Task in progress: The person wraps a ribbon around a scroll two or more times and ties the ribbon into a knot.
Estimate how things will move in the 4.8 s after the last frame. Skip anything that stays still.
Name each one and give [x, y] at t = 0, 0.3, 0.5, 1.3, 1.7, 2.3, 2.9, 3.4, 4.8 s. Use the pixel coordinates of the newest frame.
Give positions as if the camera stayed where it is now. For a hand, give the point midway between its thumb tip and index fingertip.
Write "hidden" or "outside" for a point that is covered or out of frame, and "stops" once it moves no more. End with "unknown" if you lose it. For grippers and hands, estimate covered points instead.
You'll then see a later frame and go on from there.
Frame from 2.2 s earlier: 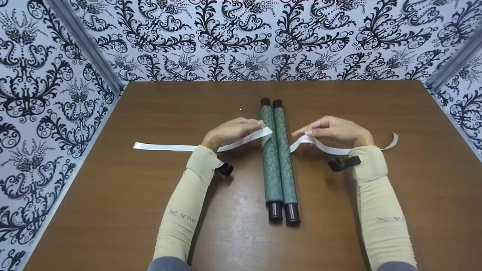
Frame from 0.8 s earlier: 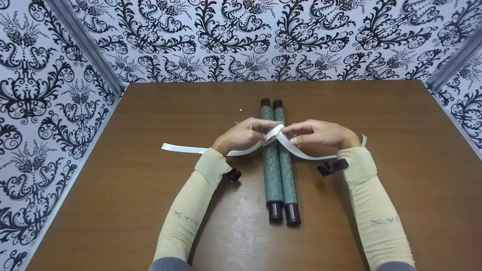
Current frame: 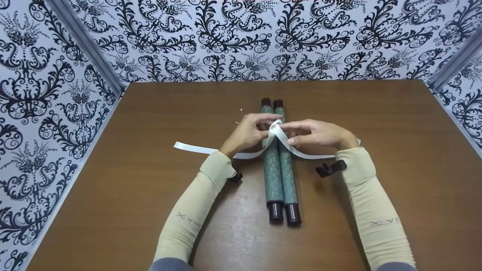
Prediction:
left hand: [281, 128] [280, 127] [280, 125] [280, 124] [279, 126] [277, 124] [274, 122] [271, 118] [267, 116]
right hand: [284, 139] [283, 138] [283, 136] [282, 130] [284, 132] [285, 126] [286, 127] [284, 124] [307, 103]

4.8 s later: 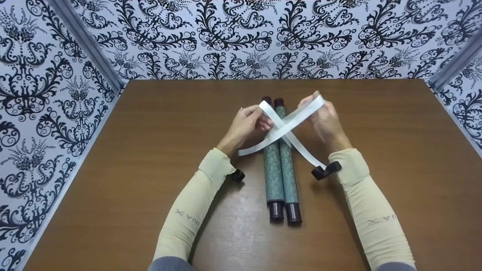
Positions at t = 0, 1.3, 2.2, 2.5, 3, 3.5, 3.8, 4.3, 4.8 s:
left hand: [268, 114] [266, 109] [265, 109] [265, 110] [248, 110] [223, 104] [212, 103] [269, 128] [274, 136]
right hand: [309, 102] [337, 105] [322, 128] [296, 129] [292, 135] [294, 137] [295, 137] [292, 138] [284, 138]

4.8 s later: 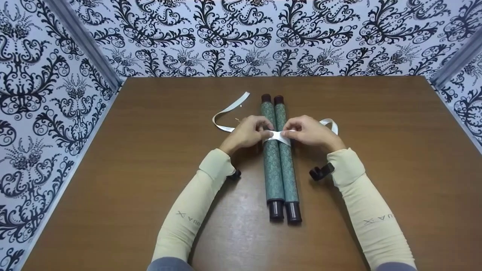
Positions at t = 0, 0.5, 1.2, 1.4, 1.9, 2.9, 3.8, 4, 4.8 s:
left hand: [274, 134] [274, 132] [278, 146] [278, 146] [276, 140] [272, 136] [274, 139] [272, 135] [273, 141]

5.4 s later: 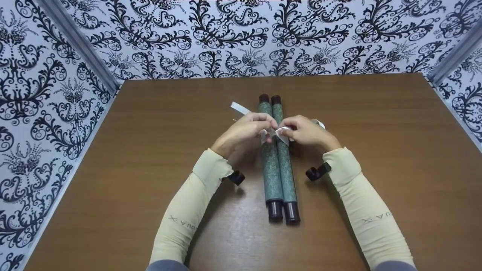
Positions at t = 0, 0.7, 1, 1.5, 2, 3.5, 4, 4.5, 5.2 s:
left hand: [276, 130] [260, 122] [247, 119] [225, 121] [213, 136] [256, 139] [264, 150] stops
right hand: [280, 135] [281, 136] [282, 135] [285, 136] [301, 138] [320, 116] [290, 133] [289, 140] [291, 138]

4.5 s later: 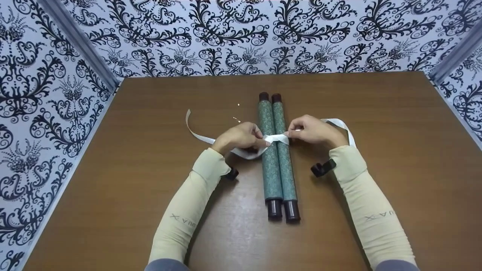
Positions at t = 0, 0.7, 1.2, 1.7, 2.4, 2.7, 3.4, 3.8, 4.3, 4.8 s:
left hand: [267, 147] [265, 151] [265, 151] [261, 147] [256, 144] [256, 145] [257, 150] [260, 150] [271, 143] [276, 133]

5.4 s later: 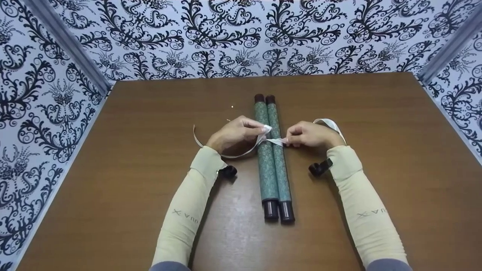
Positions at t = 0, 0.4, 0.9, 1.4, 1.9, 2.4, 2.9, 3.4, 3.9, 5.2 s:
right hand: [288, 145] [291, 145] [298, 143] [318, 137] [340, 113] [340, 85] [306, 72] [260, 94] [256, 107] [270, 133]

